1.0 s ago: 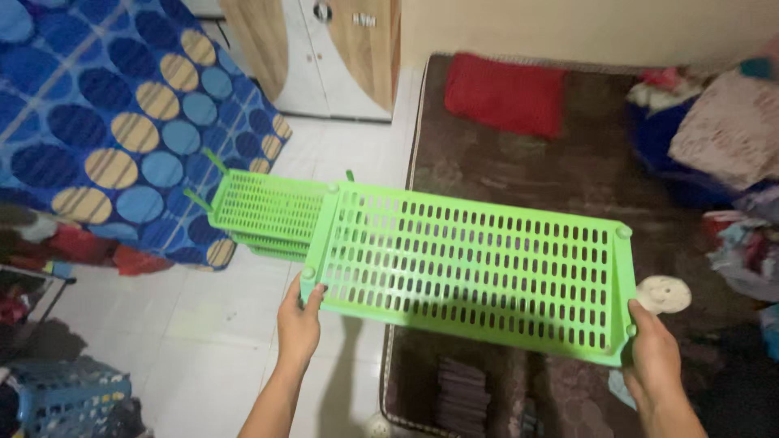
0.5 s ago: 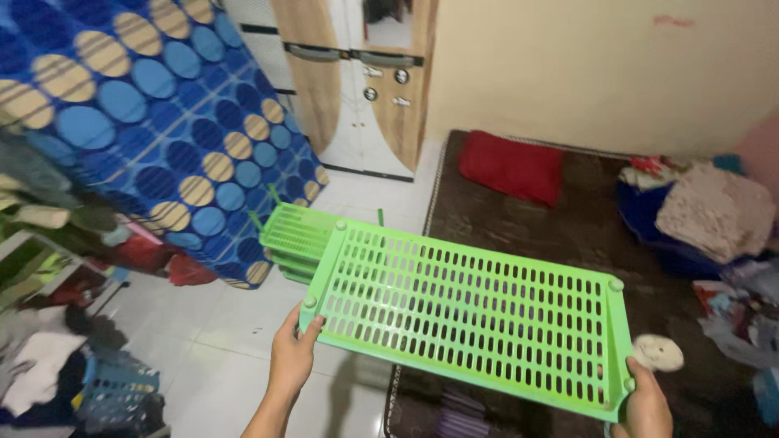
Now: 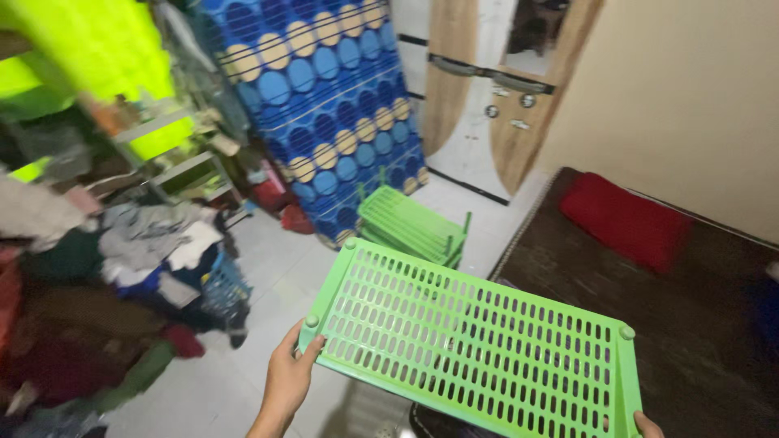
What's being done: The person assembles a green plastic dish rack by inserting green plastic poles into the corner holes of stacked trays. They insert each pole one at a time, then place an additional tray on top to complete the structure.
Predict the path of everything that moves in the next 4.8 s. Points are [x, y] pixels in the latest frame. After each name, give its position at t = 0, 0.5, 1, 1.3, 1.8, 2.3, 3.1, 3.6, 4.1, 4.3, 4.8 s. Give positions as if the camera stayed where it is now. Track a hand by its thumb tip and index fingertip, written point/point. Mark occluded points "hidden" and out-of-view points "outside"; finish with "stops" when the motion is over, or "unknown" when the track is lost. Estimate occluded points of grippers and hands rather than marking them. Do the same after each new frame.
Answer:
green slotted plastic tray: [469, 350] [330, 335] [144, 357] [141, 340] [223, 263] [338, 221] [393, 212] [412, 194] [424, 192] [430, 197] [433, 191]
left hand: [320, 338]/[312, 319] [156, 414]/[150, 396] outside outside [76, 339]/[70, 329] [231, 231]/[233, 220] [313, 186]/[318, 177] [328, 180]/[329, 170] [351, 179]/[358, 181] [363, 186]/[370, 186] [404, 199]/[407, 200]
right hand: [618, 392]/[608, 391] [491, 310]/[484, 310] [310, 280]/[308, 282] [297, 269]/[296, 274] [359, 235]/[356, 238] [454, 245]/[449, 247] [470, 288]/[476, 286] [484, 251]/[497, 248] [481, 241]/[493, 240] [480, 245]/[490, 244] [477, 233]/[486, 231]

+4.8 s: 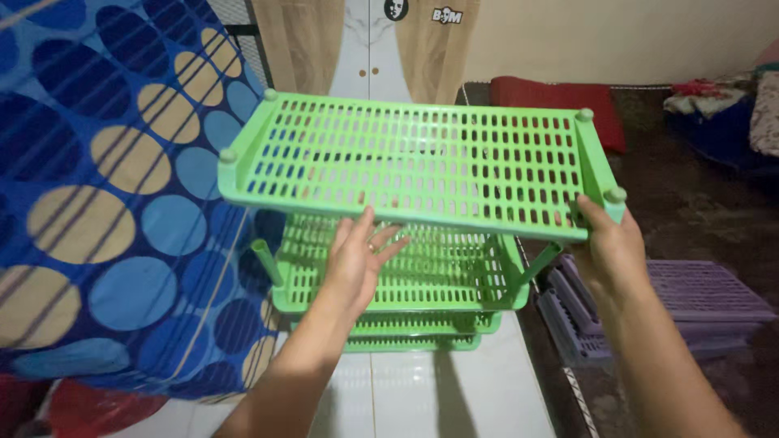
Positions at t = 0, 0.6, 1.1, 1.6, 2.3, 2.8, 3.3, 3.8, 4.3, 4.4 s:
green slotted plastic tray: [420, 161] [398, 176] [412, 181] [416, 179] [434, 189] [429, 191] [413, 204] [405, 208] stops
green tiered rack with poles: [399, 280] [399, 280] [400, 284] [398, 281] [395, 288] [390, 300] [384, 292] [402, 299] [413, 309] [413, 309]
left hand: [366, 213]/[359, 210] [384, 210]/[373, 194] [384, 204]/[378, 188] [384, 202]/[380, 187] [373, 195]/[384, 183] [331, 178]/[353, 169] [318, 171]/[349, 171] [313, 177]/[342, 172] [304, 171]/[345, 167] [309, 173]/[348, 168]
right hand: [581, 200]/[584, 186] [611, 224]/[589, 213] [538, 249]/[518, 254] [513, 244]/[498, 250] [498, 280]/[483, 275] [457, 297]/[448, 288] [469, 263]/[464, 257] [474, 284]/[462, 265] [432, 347]/[425, 345] [452, 362]/[453, 367]

